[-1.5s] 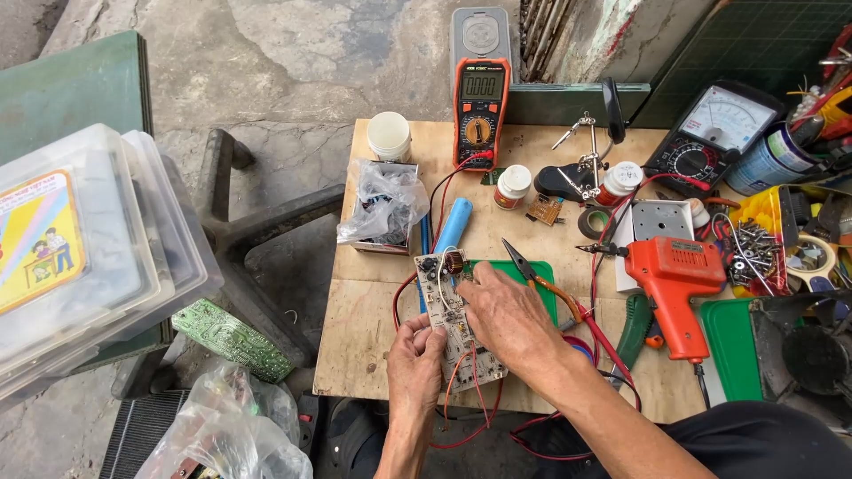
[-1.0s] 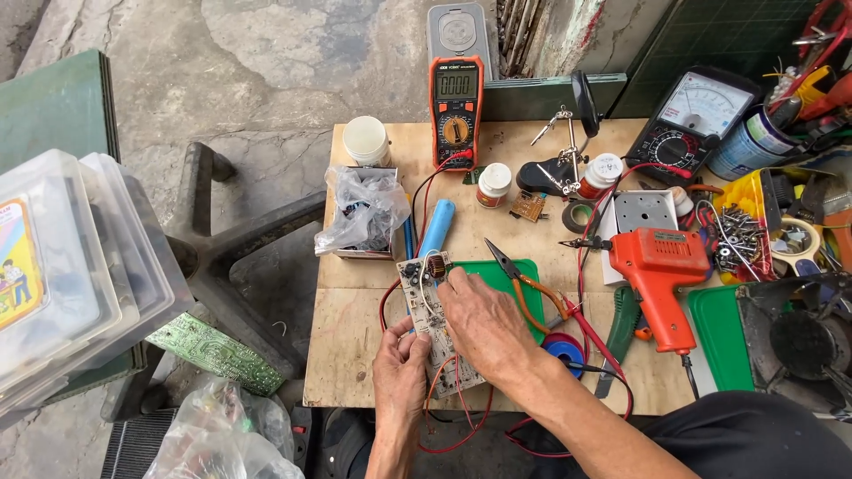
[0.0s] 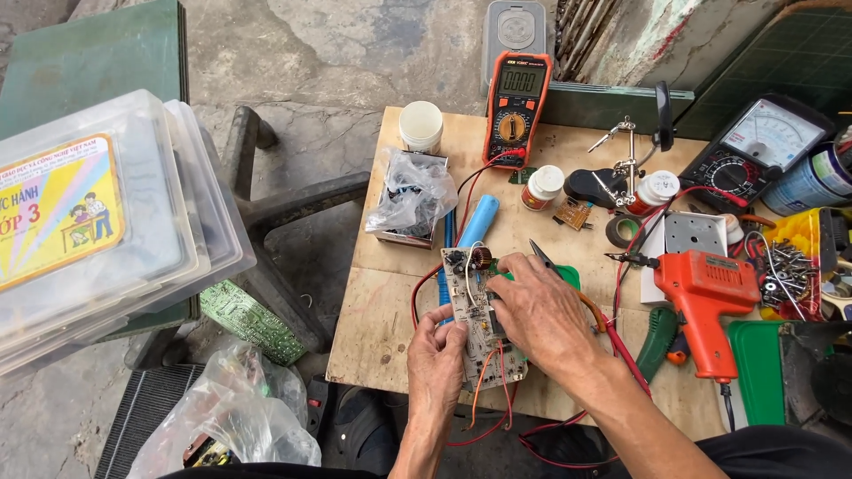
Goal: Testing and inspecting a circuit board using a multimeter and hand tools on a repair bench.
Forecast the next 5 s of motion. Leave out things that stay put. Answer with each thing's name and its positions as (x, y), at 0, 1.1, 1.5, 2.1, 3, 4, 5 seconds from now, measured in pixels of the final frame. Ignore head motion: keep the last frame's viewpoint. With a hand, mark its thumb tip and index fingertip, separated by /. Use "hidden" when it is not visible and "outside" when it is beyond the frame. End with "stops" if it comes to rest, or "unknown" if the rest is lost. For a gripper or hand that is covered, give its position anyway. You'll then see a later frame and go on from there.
circuit board with coil and wires: (483, 319) (483, 318) (484, 318) (490, 315) (495, 307) (495, 306) (482, 314)
left hand: (461, 323)/(458, 309) (461, 322)/(457, 310) (461, 323)/(457, 311) (478, 320)/(473, 305) (491, 320)/(483, 299) (492, 323)/(483, 301) (465, 332)/(456, 302)
right hand: (497, 304)/(495, 289) (501, 304)/(498, 293) (499, 311)/(498, 298) (513, 304)/(504, 284) (520, 295)/(512, 276) (520, 293)/(511, 277) (516, 316)/(500, 306)

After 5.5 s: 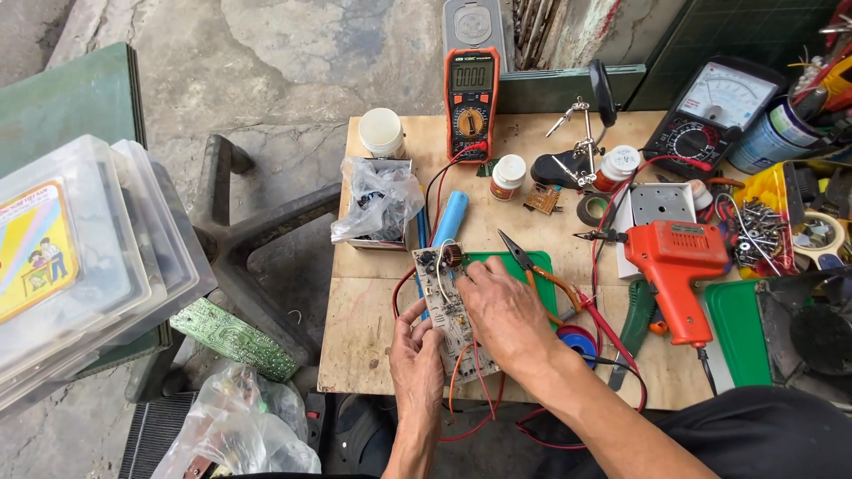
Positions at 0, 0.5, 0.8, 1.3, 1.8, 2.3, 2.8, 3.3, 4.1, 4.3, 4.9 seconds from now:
left hand: (438, 330)/(429, 302) (438, 335)/(430, 303) (438, 336)/(428, 306) (435, 319)/(422, 293) (434, 326)/(428, 302) (443, 322)/(434, 302) (450, 315)/(451, 300) (450, 316)/(451, 301) (453, 317)/(450, 304) (454, 319)/(449, 306) (457, 322)/(456, 302)
right hand: (484, 305)/(471, 300) (479, 300)/(468, 301) (477, 301)/(467, 300) (470, 309)/(471, 309) (470, 309)/(472, 308) (483, 309)/(476, 304) (477, 304)/(470, 289) (474, 304)/(467, 281) (480, 300)/(474, 299) (493, 308)/(479, 301) (485, 312)/(485, 311)

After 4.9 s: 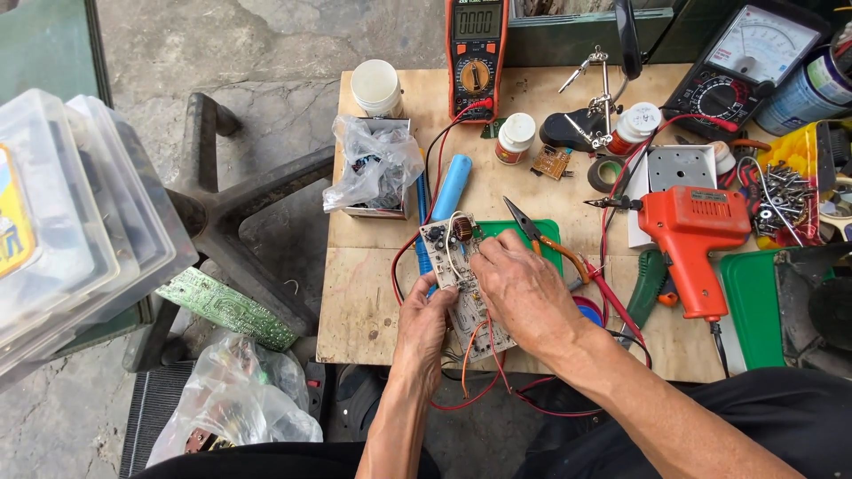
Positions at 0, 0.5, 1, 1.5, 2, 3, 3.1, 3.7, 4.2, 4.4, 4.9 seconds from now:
left hand: (456, 291)/(455, 270) (458, 294)/(455, 270) (460, 294)/(459, 269) (466, 296)/(461, 272) (447, 282)/(432, 254) (448, 280)/(461, 281) (448, 280)/(461, 282) (451, 278)/(461, 286) (462, 278)/(466, 278) (465, 280)/(465, 277) (472, 281)/(465, 279)

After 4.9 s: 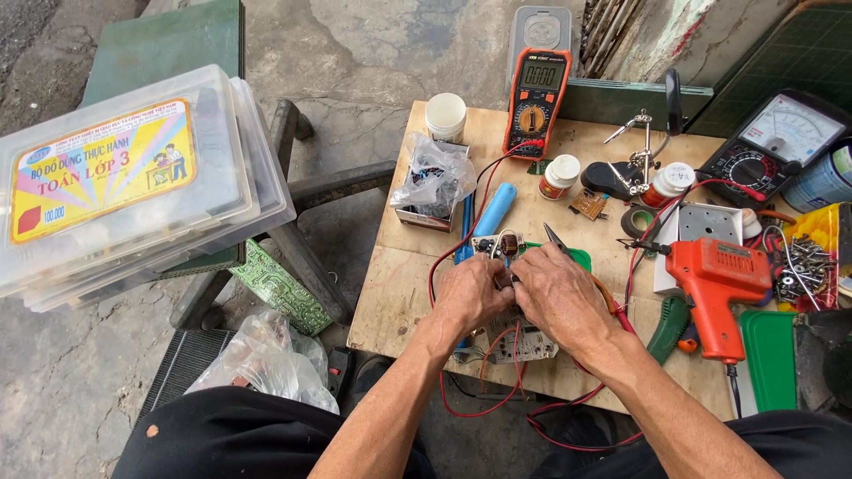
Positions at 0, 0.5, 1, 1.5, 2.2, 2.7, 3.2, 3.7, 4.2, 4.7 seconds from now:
circuit board with coil and wires: (511, 299) (514, 301) (526, 305) (526, 305) (526, 305) (526, 293) (523, 294) (526, 294) stops
small electronic component with wire leads: hidden hidden (515, 249) (543, 223) (536, 244) (522, 276) (520, 277) (523, 283) stops
left hand: (511, 290)/(504, 289) (514, 289)/(507, 286) (527, 273)/(515, 273) (535, 253)/(532, 251) (529, 253)/(525, 254) (516, 282)/(516, 281) (515, 281)/(516, 284) (521, 290)/(521, 287) stops
right hand: (518, 285)/(525, 286) (518, 289)/(517, 286) (529, 264)/(510, 242) (557, 225)/(543, 202) (545, 223)/(539, 209) (527, 257)/(523, 259) (520, 253)/(521, 264) (530, 260)/(521, 269) (526, 263)/(523, 275) (535, 262)/(528, 269)

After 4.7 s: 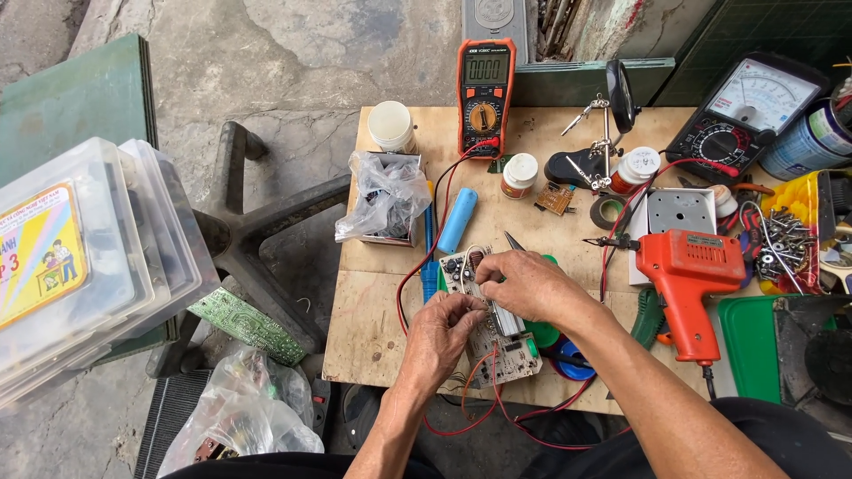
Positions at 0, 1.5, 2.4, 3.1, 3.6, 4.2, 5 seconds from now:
right hand: (488, 286)/(483, 292) (487, 290)/(495, 293) (498, 274)/(503, 289) (490, 277)/(497, 290) (482, 291)/(489, 284) (483, 291)/(491, 292) (490, 292)/(492, 273)

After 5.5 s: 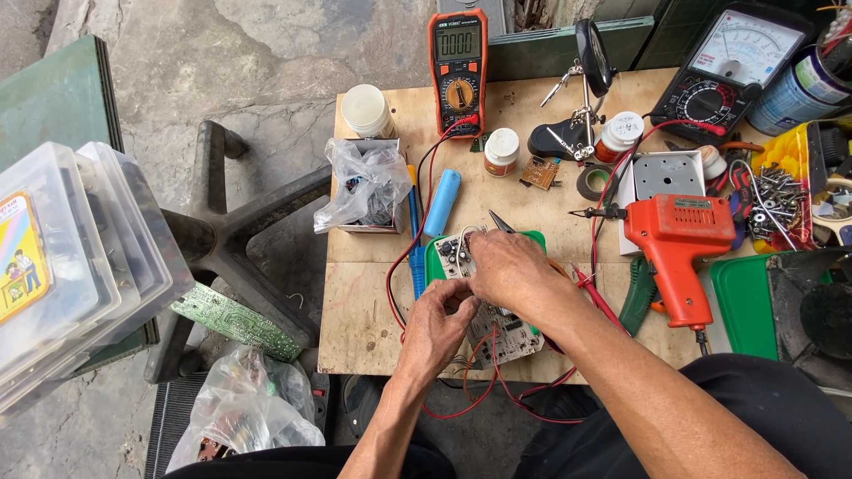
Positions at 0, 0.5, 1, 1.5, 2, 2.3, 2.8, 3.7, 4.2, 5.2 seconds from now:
small electronic component with wire leads: (475, 291) (471, 287) (472, 286) (472, 285) (478, 280) (462, 299) (447, 381) (450, 382) (437, 356) (429, 349)
left hand: (471, 301)/(477, 290) (476, 289)/(476, 296) (476, 290)/(477, 295) (476, 285)/(474, 292) (473, 286)/(471, 285) (460, 312)/(458, 322) (424, 399)/(427, 399) (434, 403)/(434, 406) (424, 368)/(421, 374) (414, 357)/(412, 361)
right hand: (471, 274)/(476, 253) (469, 276)/(476, 253) (471, 277)/(479, 251) (469, 281)/(479, 253) (478, 242)/(489, 243) (465, 292)/(444, 287) (460, 378)/(440, 356) (463, 381)/(448, 366) (456, 363)/(446, 346) (446, 360)/(438, 346)

